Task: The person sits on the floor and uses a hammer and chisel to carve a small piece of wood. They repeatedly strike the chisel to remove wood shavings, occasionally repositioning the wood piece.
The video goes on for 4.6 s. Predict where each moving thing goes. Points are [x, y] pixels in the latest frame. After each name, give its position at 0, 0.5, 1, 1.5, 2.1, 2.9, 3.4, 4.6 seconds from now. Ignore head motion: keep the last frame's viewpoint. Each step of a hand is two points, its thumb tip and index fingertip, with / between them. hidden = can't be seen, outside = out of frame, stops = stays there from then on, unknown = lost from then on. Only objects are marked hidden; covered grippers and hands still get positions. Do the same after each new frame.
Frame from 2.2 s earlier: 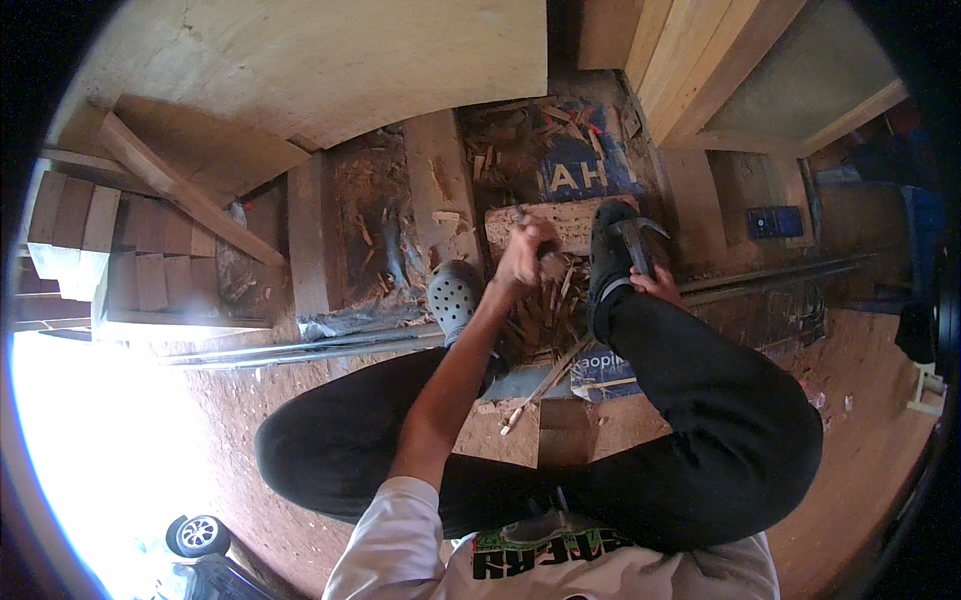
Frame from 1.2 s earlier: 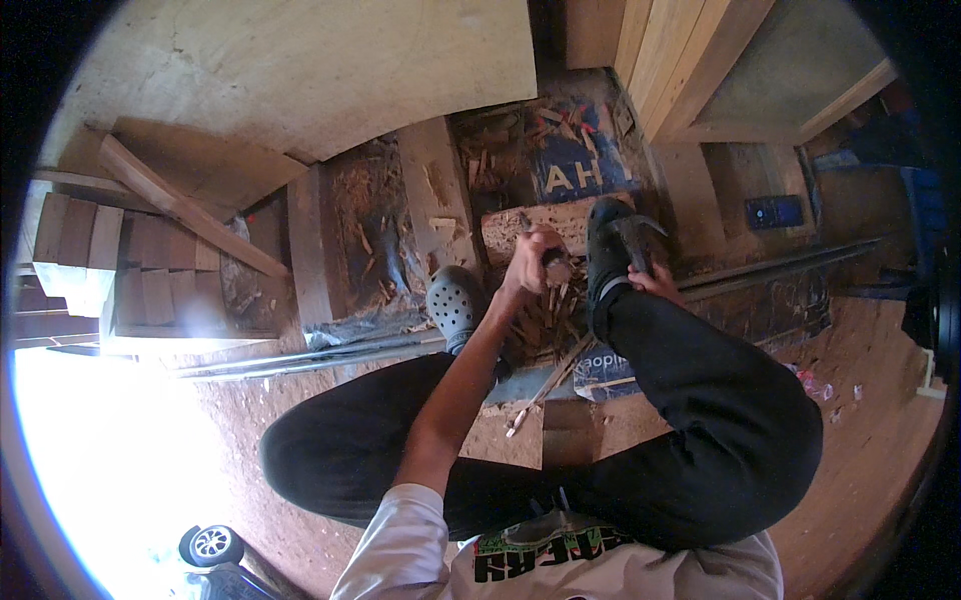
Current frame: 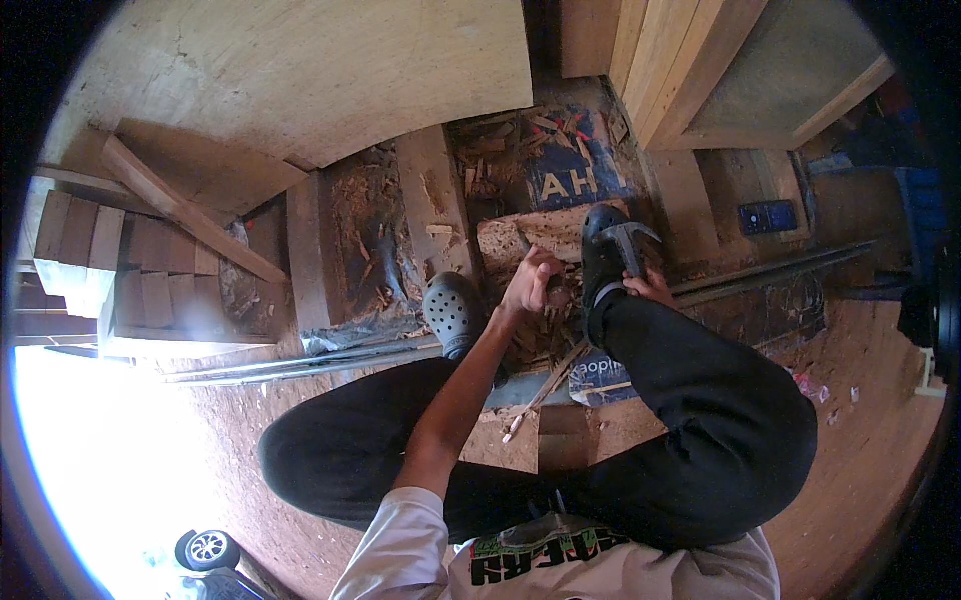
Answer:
wooden-handled chisel: [539, 259] [525, 259] [529, 261] [539, 258] [540, 258] [536, 261] [520, 254] [520, 249]
left hand: [547, 267]/[561, 272] [543, 268]/[552, 272] [539, 262]/[548, 266] [548, 269]/[555, 274] [553, 273]/[558, 278] [549, 273]/[554, 276] [537, 265]/[546, 265] [497, 221]/[537, 243]

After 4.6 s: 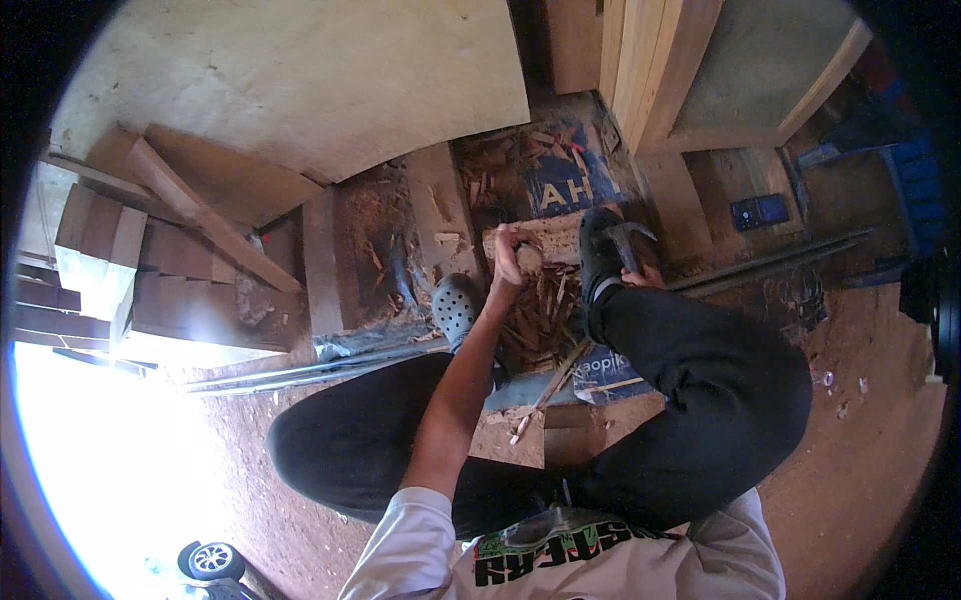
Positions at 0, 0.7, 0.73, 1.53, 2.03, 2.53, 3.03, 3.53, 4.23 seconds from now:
claw hammer: [628, 258] [626, 252] [625, 253] [639, 273] [638, 272] [639, 273] [628, 239] [549, 200] [522, 197]
wooden-handled chisel: [521, 250] [377, 152] [373, 145] [445, 213] [456, 216] [464, 229] [489, 225] [500, 217] [496, 210]
left hand: [499, 225]/[537, 245] [298, 90]/[392, 112] [292, 88]/[386, 104] [449, 190]/[435, 196] [470, 201]/[457, 206] [482, 217]/[474, 223] [506, 216]/[501, 222] [522, 215]/[515, 220] [517, 209]/[514, 212]
right hand: [619, 277]/[618, 272] [620, 274]/[618, 268] [620, 274]/[619, 268] [628, 294]/[629, 290] [630, 292]/[630, 291] [631, 294]/[632, 290] [617, 253]/[618, 233] [552, 215]/[557, 196] [529, 203]/[539, 189]

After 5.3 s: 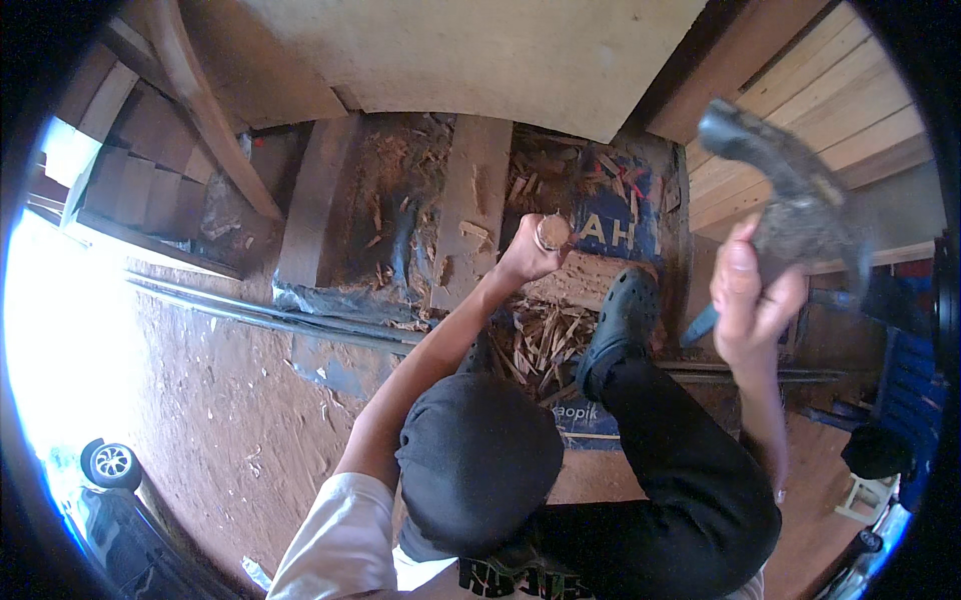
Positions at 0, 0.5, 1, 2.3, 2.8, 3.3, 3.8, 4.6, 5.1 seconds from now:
claw hammer: [781, 232] [689, 230] [688, 233] [651, 240] [651, 240] [626, 243] [627, 260] [634, 259] [591, 291]
wooden-handled chisel: [550, 235] [550, 234] [545, 226] [536, 233] [537, 230] [537, 237] [541, 233] [539, 226] [529, 194]
left hand: [572, 242]/[561, 246] [572, 243]/[558, 246] [570, 234]/[558, 239] [562, 233]/[558, 211] [564, 238]/[551, 227] [566, 241]/[569, 231] [572, 239]/[568, 237] [565, 236]/[556, 231] [550, 187]/[540, 187]
right hand: [714, 248]/[715, 237] [667, 258]/[676, 236] [669, 252]/[678, 231] [633, 268]/[636, 234] [643, 257]/[642, 232] [627, 267]/[634, 252] [618, 276]/[629, 260] [624, 272]/[628, 268] [588, 307]/[601, 303]

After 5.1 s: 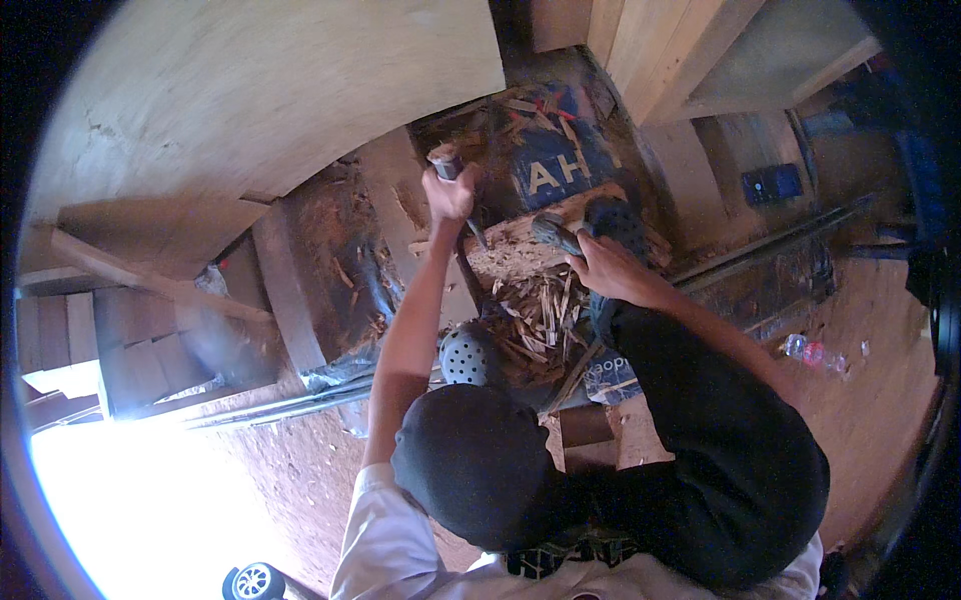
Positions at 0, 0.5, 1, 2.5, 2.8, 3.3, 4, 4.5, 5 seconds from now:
claw hammer: [566, 242] [570, 238] [567, 233] [550, 212] [584, 234] [569, 265] [593, 301] stops
wooden-handled chisel: [455, 183] [427, 187] [425, 217] [454, 234] [434, 237] [443, 247] [444, 256] stops
left hand: [470, 165]/[462, 171] [440, 167]/[424, 164] [427, 178]/[406, 189] [469, 220]/[462, 224] [453, 213]/[446, 222] [460, 222]/[454, 230] [461, 230]/[456, 237] stops
right hand: [569, 261]/[583, 248] [570, 255]/[583, 244] [570, 250]/[582, 236] [555, 226]/[552, 222] [602, 195]/[574, 237] [574, 239]/[574, 239] [668, 348]/[758, 350] [635, 408]/[712, 436] [639, 326]/[675, 306]

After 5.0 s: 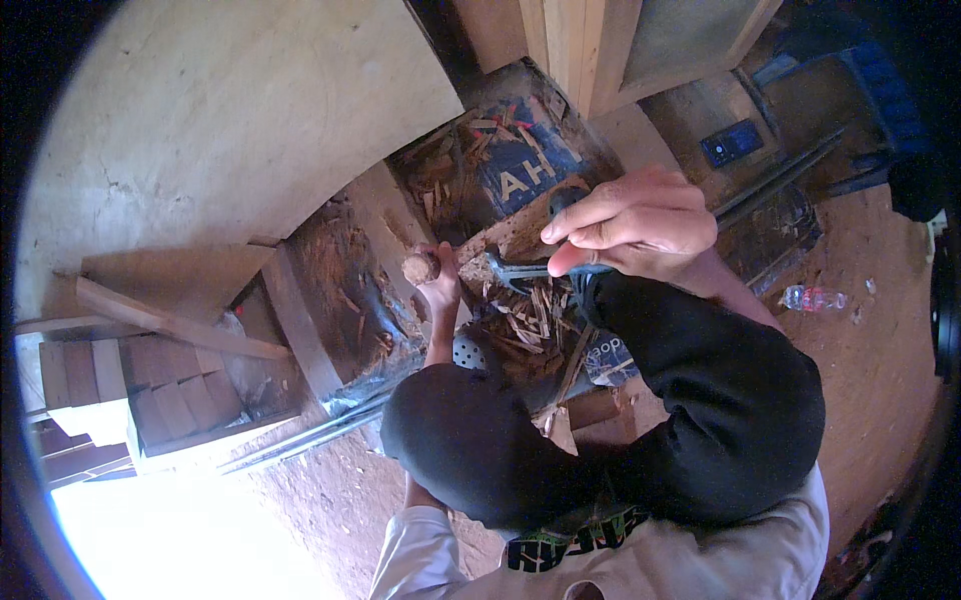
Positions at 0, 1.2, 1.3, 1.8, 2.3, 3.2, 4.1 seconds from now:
left hand: [442, 243]/[438, 249] [447, 245]/[443, 253] [445, 245]/[442, 252] [447, 245]/[443, 253] [438, 244]/[432, 252] [441, 246]/[437, 255] [458, 249]/[454, 262]
right hand: [560, 264]/[585, 240] [547, 225]/[562, 216] [546, 229]/[561, 218] [538, 228]/[552, 232] [540, 290]/[530, 254] [546, 262]/[554, 255] [552, 274]/[548, 256]

